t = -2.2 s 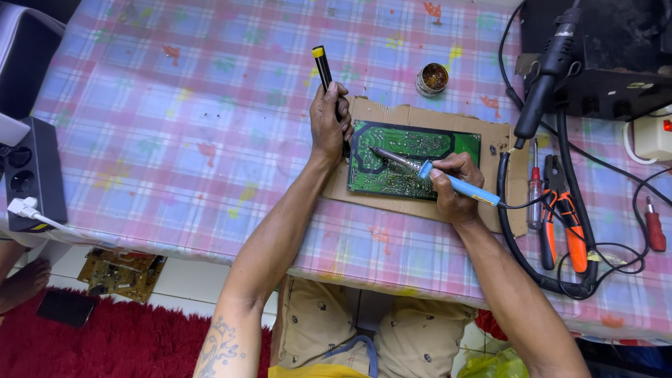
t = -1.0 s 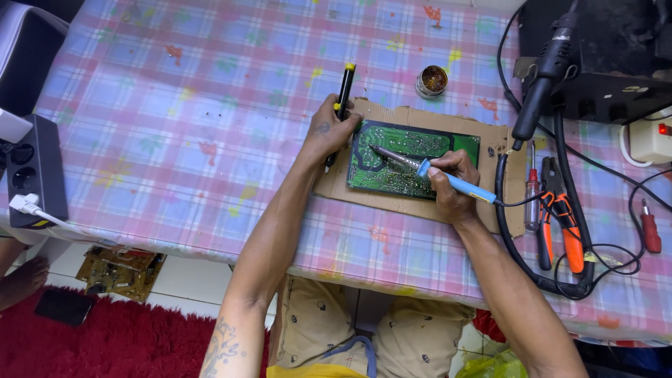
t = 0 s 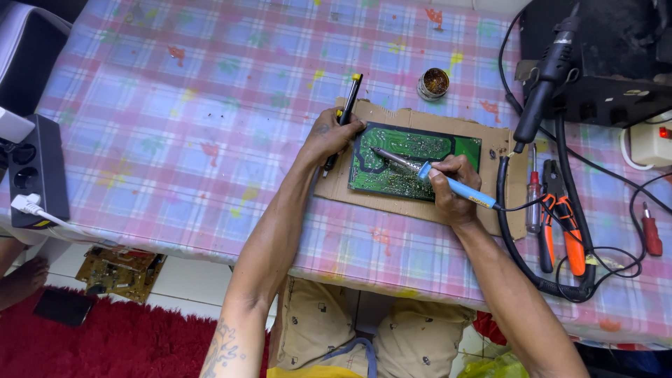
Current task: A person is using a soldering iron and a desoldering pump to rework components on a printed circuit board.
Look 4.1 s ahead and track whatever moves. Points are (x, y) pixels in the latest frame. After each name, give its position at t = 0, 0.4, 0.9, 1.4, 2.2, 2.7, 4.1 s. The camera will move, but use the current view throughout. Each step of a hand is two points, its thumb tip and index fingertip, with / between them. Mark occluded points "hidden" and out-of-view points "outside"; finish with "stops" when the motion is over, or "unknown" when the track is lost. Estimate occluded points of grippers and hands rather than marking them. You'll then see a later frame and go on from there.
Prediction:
black and yellow desoldering pump: (341, 123) (343, 123) (342, 123) (343, 121) (357, 92) (355, 88) (337, 98)
left hand: (362, 122)/(356, 126) (361, 121)/(356, 124) (362, 122)/(357, 124) (362, 117)/(357, 123) (358, 87)/(366, 100) (348, 73)/(363, 78) (346, 76)/(347, 91)

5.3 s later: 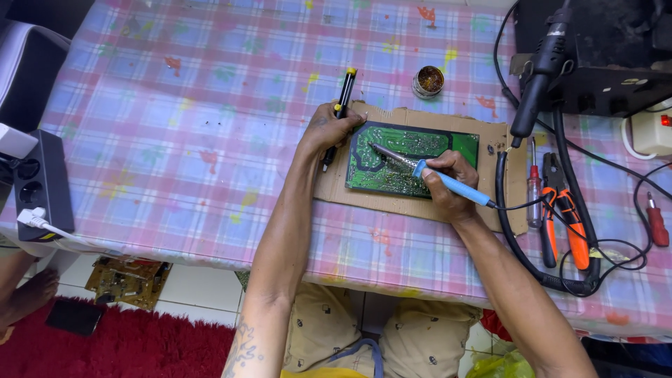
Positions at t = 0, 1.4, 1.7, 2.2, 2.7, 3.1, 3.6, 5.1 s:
black and yellow desoldering pump: (338, 118) (339, 118) (338, 117) (338, 117) (334, 95) (344, 95) (344, 87) (321, 90)
left hand: (361, 117)/(355, 119) (361, 118)/(354, 121) (361, 116)/(354, 120) (361, 116)/(354, 120) (344, 79)/(347, 86) (336, 94)/(346, 103) (339, 76)/(351, 77) (301, 80)/(332, 89)

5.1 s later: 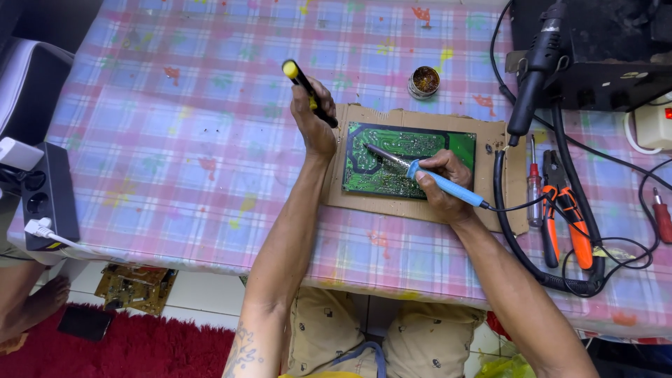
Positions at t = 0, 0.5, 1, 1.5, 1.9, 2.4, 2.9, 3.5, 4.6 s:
black and yellow desoldering pump: (312, 97) (318, 102) (323, 103) (329, 102) (337, 102) (345, 99) (346, 101) (307, 93) (333, 125)
left hand: (291, 88)/(323, 96) (282, 92)/(326, 111) (290, 88)/(332, 108) (296, 89)/(339, 109) (304, 86)/(345, 113) (341, 89)/(353, 105) (337, 88)/(355, 107) (283, 77)/(316, 85) (352, 116)/(351, 122)

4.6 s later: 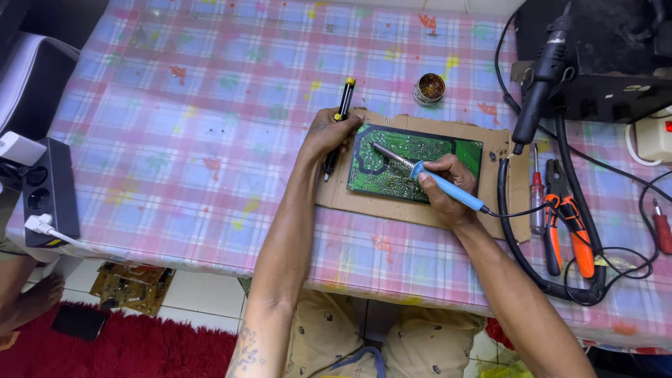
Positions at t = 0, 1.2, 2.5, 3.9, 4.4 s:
blue-handled soldering iron: (425, 174) (423, 177) (446, 177) (387, 170) (433, 157)
black and yellow desoldering pump: (339, 128) (330, 91) (355, 104) (277, 139) (310, 120)
left hand: (358, 120)/(357, 125) (323, 81)/(341, 92) (340, 95)/(363, 91) (273, 135)/(283, 125) (272, 125)/(319, 126)
right hand: (424, 174)/(429, 168) (420, 177)/(424, 173) (447, 171)/(448, 168) (392, 166)/(388, 161) (442, 156)/(438, 149)

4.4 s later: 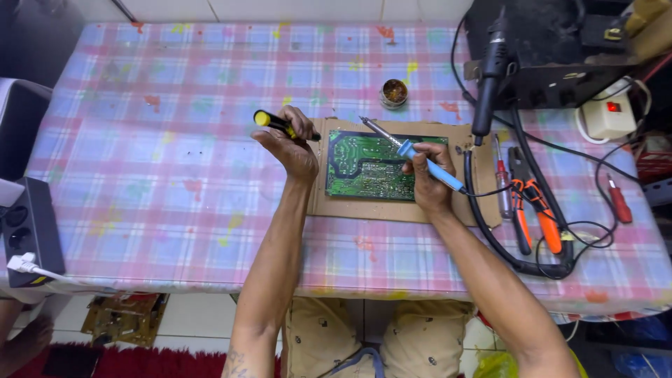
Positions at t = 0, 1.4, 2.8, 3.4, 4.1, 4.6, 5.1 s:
blue-handled soldering iron: (412, 153) (413, 160) (430, 168) (425, 170) (415, 167) (413, 174) (410, 175)
black and yellow desoldering pump: (288, 127) (283, 116) (315, 130) (318, 132) stops
green printed circuit board: (386, 167) (386, 167) (401, 160) stops
left hand: (250, 135)/(298, 132) (249, 112)/(287, 106) (342, 116)/(326, 113) (341, 119)/(327, 116) stops
right hand: (420, 151)/(416, 145) (413, 160)/(416, 153) (431, 168)/(436, 166) (426, 169)/(431, 167) (414, 168)/(420, 164) (412, 173)/(419, 172) (407, 175)/(416, 175)

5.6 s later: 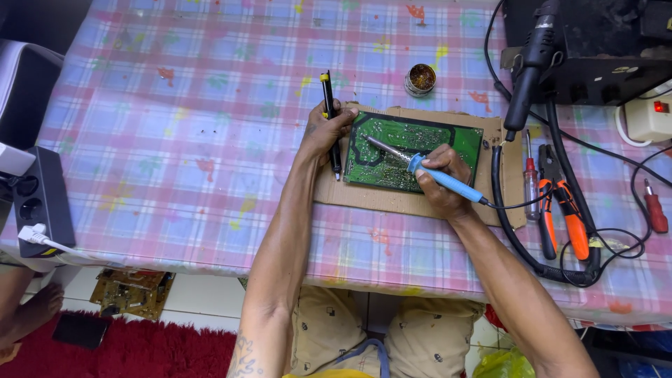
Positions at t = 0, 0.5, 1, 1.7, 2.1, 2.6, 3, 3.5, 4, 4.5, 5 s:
blue-handled soldering iron: (423, 167) (422, 165) (421, 165) (422, 163) (422, 163) (421, 164) (419, 163) (423, 161) (420, 162) (419, 162) (437, 160)
black and yellow desoldering pump: (331, 123) (333, 123) (332, 124) (332, 123) (333, 122) (333, 123) (332, 119) (342, 83) (332, 90) (341, 92) (355, 96)
left hand: (357, 109)/(341, 107) (357, 111)/(342, 108) (357, 110)/(343, 109) (356, 110)/(342, 107) (357, 109)/(342, 108) (358, 110)/(343, 108) (347, 97)/(344, 105) (328, 76)/(349, 92) (323, 73)/(338, 68) (330, 76)/(340, 66) (371, 110)/(357, 77)
right hand: (419, 168)/(427, 167) (418, 166)/(427, 164) (416, 168)/(423, 166) (419, 163)/(425, 163) (419, 163)/(426, 163) (417, 164)/(425, 163) (418, 162)/(426, 160) (420, 163)/(428, 161) (416, 165)/(423, 165) (416, 165)/(423, 164) (438, 156)/(444, 158)

